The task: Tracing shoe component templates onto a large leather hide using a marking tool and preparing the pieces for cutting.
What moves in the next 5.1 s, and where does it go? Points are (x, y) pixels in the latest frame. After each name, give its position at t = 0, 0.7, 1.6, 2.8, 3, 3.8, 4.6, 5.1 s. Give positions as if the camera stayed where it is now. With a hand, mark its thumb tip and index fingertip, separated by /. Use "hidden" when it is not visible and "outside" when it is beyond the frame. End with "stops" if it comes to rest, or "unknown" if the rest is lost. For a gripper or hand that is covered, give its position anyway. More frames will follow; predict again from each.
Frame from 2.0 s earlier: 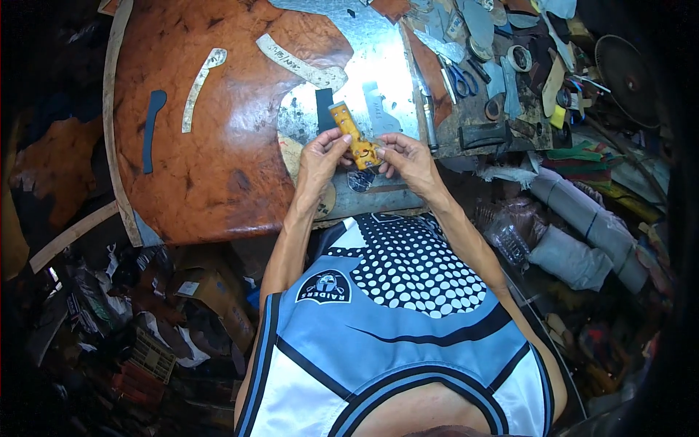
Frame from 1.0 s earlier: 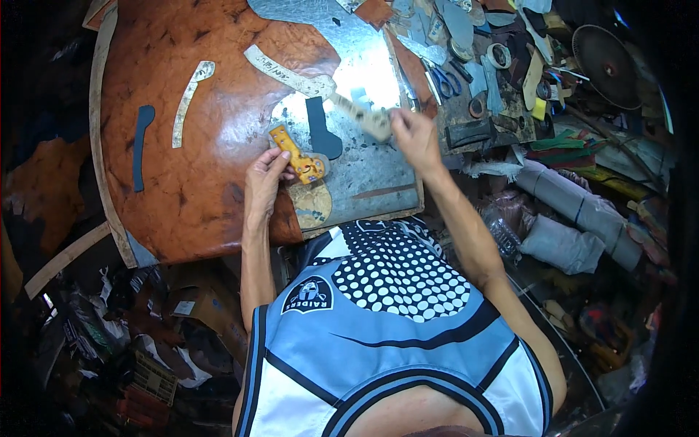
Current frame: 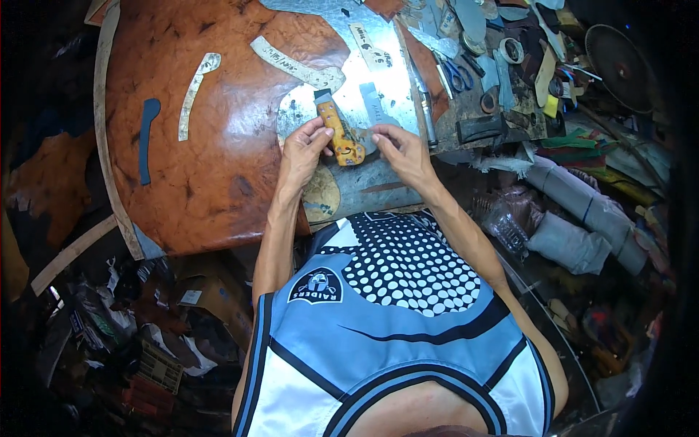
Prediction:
short yellow template: (342, 137) (376, 119) stops
short grey leather piece: (376, 109) (372, 86) (374, 104) stops
left hand: (331, 129)/(333, 117) (363, 124)/(354, 108) (370, 142)/(363, 106) unknown
right hand: (378, 135)/(376, 127) (393, 131)/(388, 127) (395, 144)/(397, 125) (396, 149)/(398, 134) stops

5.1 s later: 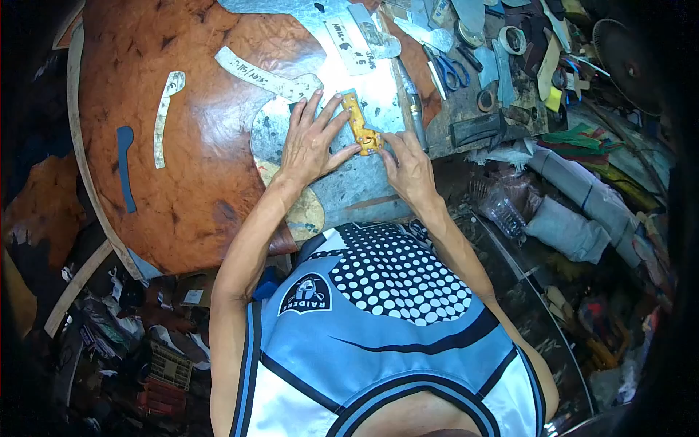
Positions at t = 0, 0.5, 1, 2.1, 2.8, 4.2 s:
white marking pen: (437, 80) (437, 80) (437, 80) (437, 80) (434, 75) (371, 86)
right hand: (385, 153)/(386, 135) (384, 153)/(386, 135) (384, 154)/(385, 137) (405, 126)/(404, 117) (435, 83)/(436, 69) (370, 88)/(368, 86)

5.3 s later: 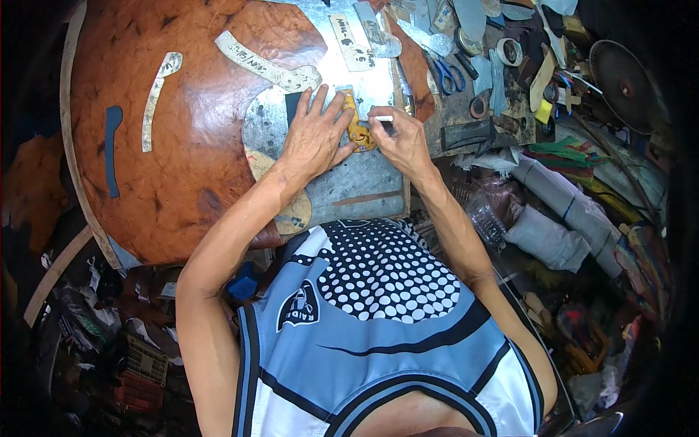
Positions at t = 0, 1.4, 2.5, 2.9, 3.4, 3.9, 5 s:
white marking pen: (380, 118) (393, 141) (374, 154) (409, 133) (381, 126) (395, 145) (360, 88)
right hand: (374, 122)/(374, 116) (387, 142)/(389, 135) (372, 156)/(372, 148) (404, 132)/(402, 123) (375, 128)/(372, 121) (389, 147)/(389, 137) (354, 91)/(352, 84)

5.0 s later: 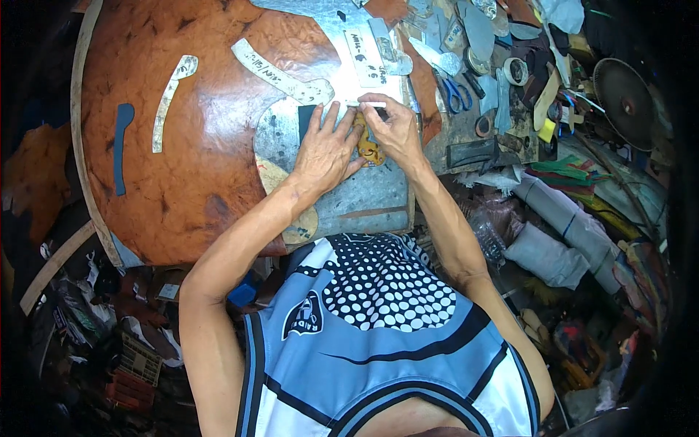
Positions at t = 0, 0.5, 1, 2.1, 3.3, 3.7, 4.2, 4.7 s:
short yellow template: (368, 144) (367, 142) (365, 140) (365, 140) (366, 142) (347, 145) (349, 144) (345, 110)
short grey leather piece: (368, 127) (368, 127) (368, 127) (368, 127) (368, 127) (362, 130) (371, 118) (401, 86)
white marking pen: (371, 105) (383, 104) (385, 116) (394, 146) (408, 152) (408, 138) (408, 122) (429, 94)
left hand: (360, 159)/(358, 124) (359, 160)/(358, 127) (358, 159)/(357, 126) (357, 156)/(356, 124) (358, 151)/(359, 120) (346, 175)/(345, 143) (346, 151)/(342, 128) (290, 122)/(275, 101)
right hand: (365, 107)/(363, 100) (376, 106)/(374, 100) (379, 118)/(378, 111) (388, 147)/(387, 141) (408, 153)/(405, 142) (367, 152)/(383, 128) (386, 126)/(388, 118) (419, 93)/(426, 79)

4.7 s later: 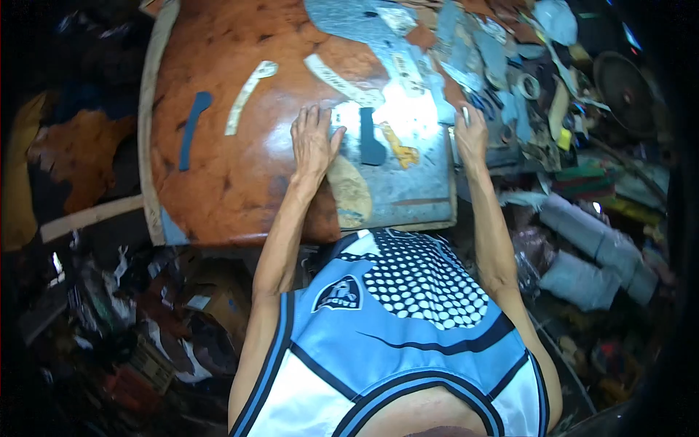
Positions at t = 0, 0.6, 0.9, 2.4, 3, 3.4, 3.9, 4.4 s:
short grey leather piece: (441, 103) (465, 100) (478, 99) stops
white marking pen: (465, 114) hidden hidden hidden (497, 69) (486, 54) (474, 39) hidden
short dark blue leather piece: (370, 139) (375, 122) (387, 87) (368, 86) stops
long narrow curved yellowish template: (246, 94) (255, 83) (252, 85) (387, 138) (386, 131) stops
pale grey leather strip with rounded end: (463, 79) (463, 79) (463, 79) (463, 79) (483, 57) hidden hidden hidden
left hand: (347, 132)/(335, 112) (250, 114)/(242, 108) (236, 114)/(231, 108) (335, 145)/(346, 134) stops
right hand: (457, 113)/(463, 101) (386, 148)/(392, 128) (395, 115)/(396, 108) (438, 95)/(445, 85) (483, 63)/(488, 63) (476, 84)/(486, 83) (462, 37)/(470, 38) (475, 92)/(481, 85)

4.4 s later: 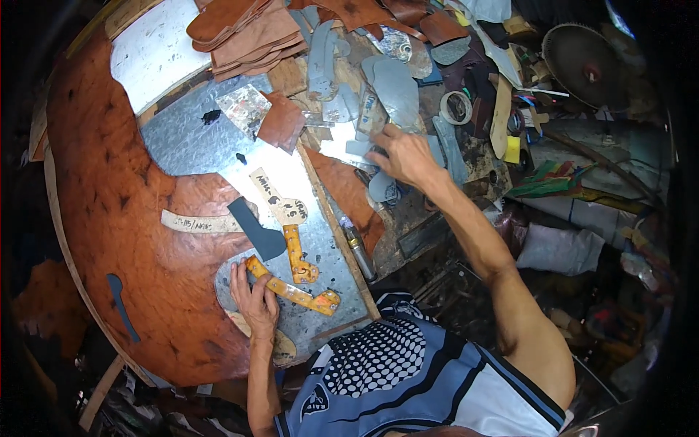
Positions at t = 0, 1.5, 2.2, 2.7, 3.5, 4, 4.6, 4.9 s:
white marking pen: hidden hidden hidden (340, 57) hidden hidden hidden (375, 96)
long curved grey leather strip: (325, 61) (325, 61) (325, 61) (327, 56) (369, 57) stops
right hand: (371, 156)/(376, 140) (334, 54)/(345, 42) (352, 48)/(364, 39) (329, 62)/(339, 56) (345, 92)/(339, 67) (361, 102)/(367, 83) (355, 130)/(360, 102) (366, 100)/(370, 86)

